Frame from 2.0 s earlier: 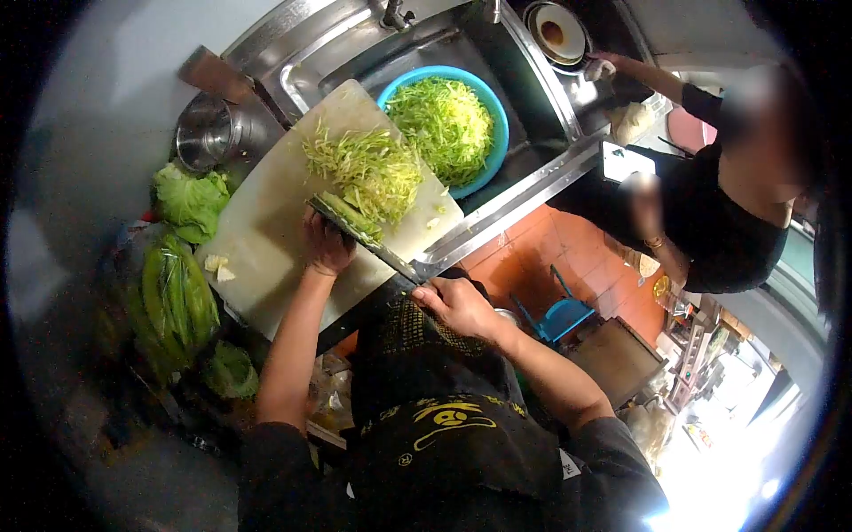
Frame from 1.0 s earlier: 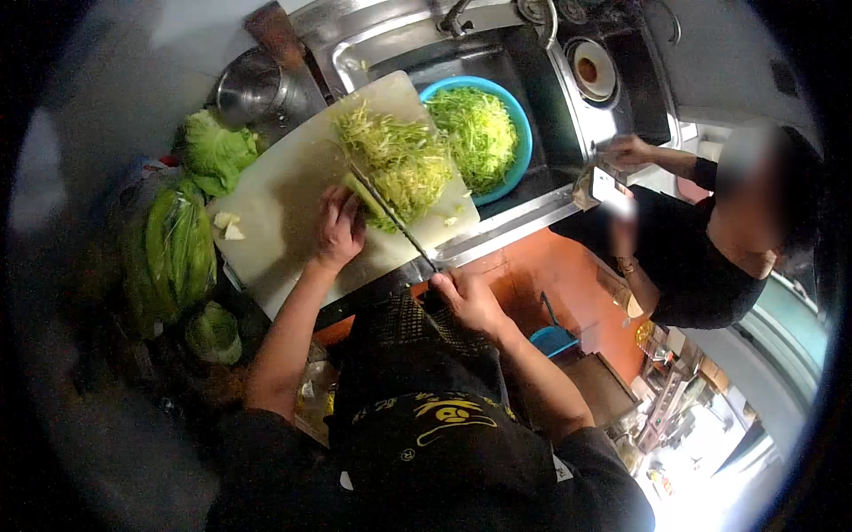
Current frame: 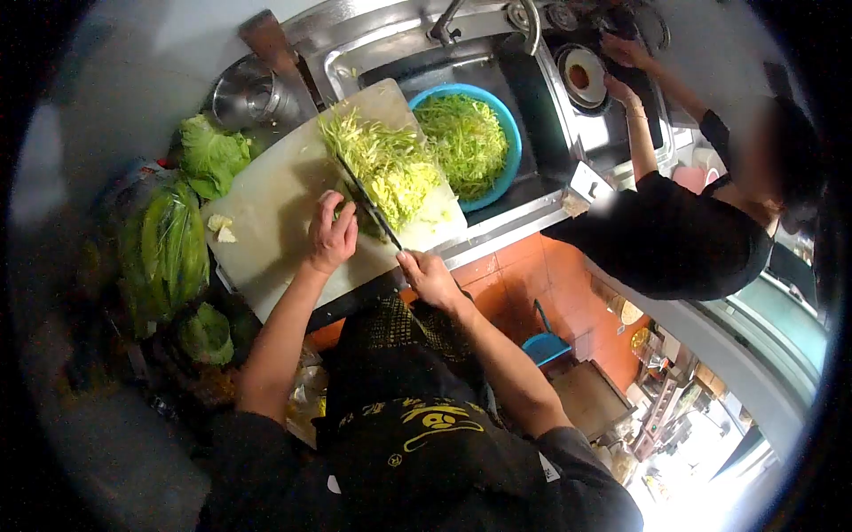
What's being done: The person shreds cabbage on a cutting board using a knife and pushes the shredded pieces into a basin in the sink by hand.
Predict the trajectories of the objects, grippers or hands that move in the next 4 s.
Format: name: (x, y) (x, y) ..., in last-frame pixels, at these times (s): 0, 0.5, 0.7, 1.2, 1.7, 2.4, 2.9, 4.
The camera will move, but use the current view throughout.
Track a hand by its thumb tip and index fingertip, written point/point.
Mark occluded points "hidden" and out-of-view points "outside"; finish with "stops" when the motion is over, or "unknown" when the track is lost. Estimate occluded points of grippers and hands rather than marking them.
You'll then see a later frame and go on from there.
dark steel cleaver: (365, 198) (364, 211) (360, 199) (366, 222) (354, 201) (365, 221) (363, 217) (354, 209)
right hand: (399, 254)/(405, 269) (398, 267)/(410, 282) (390, 251)/(401, 270) (406, 289)/(416, 297) (387, 252)/(399, 265) (403, 271)/(406, 287) (405, 281)/(418, 291) (394, 267)/(407, 280)

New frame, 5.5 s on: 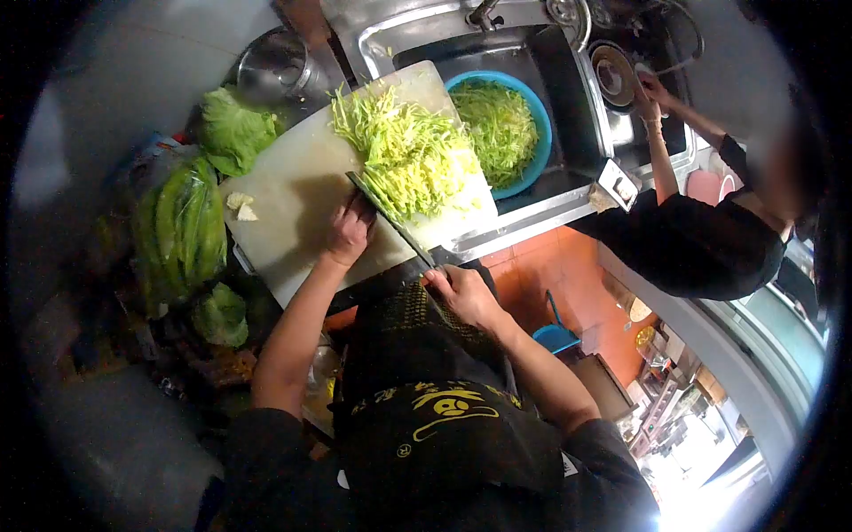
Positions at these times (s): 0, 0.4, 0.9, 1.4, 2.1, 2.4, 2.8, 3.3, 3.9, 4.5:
dark steel cleaver: (383, 213) (380, 201) (371, 207) (379, 212) (375, 216) (407, 215) (492, 182) (475, 172) (520, 130) (538, 121)
pile of shredded pale green cabbage: (406, 154) (406, 154) (406, 154) (406, 154) (406, 154) (406, 154) (421, 164) (420, 166) (485, 127) (488, 132)
left hand: (372, 216)/(374, 199) (363, 222)/(366, 212) (359, 227)/(361, 226) (364, 228)/(363, 222) (364, 232)/(360, 233) (341, 193)/(332, 176) (429, 163)/(424, 117) (398, 234)/(388, 161) (498, 155)/(504, 118) (528, 146)/(515, 104)
right hand: (428, 275)/(439, 285) (420, 259)/(431, 268) (413, 260)/(426, 269) (417, 259)/(431, 274) (418, 264)/(431, 275) (450, 275)/(455, 281) (506, 262)/(503, 270) (479, 239)/(483, 247) (527, 188)/(527, 203) (553, 170)/(550, 192)

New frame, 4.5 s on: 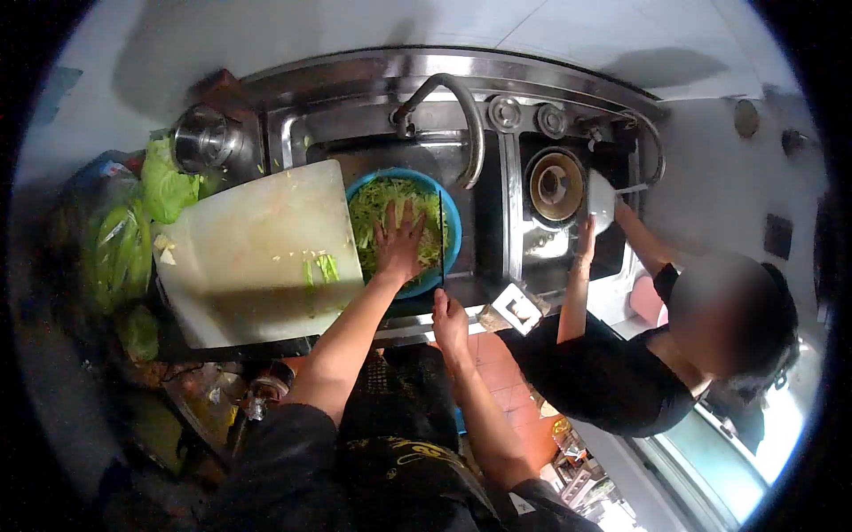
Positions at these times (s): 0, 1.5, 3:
dark steel cleaver: (441, 234) (446, 257) (424, 278)
left hand: (427, 257)/(423, 212) (419, 254)/(399, 216) (419, 315)/(426, 271)
right hand: (439, 290)/(436, 307) (448, 311)/(444, 334) (452, 347)/(469, 346)

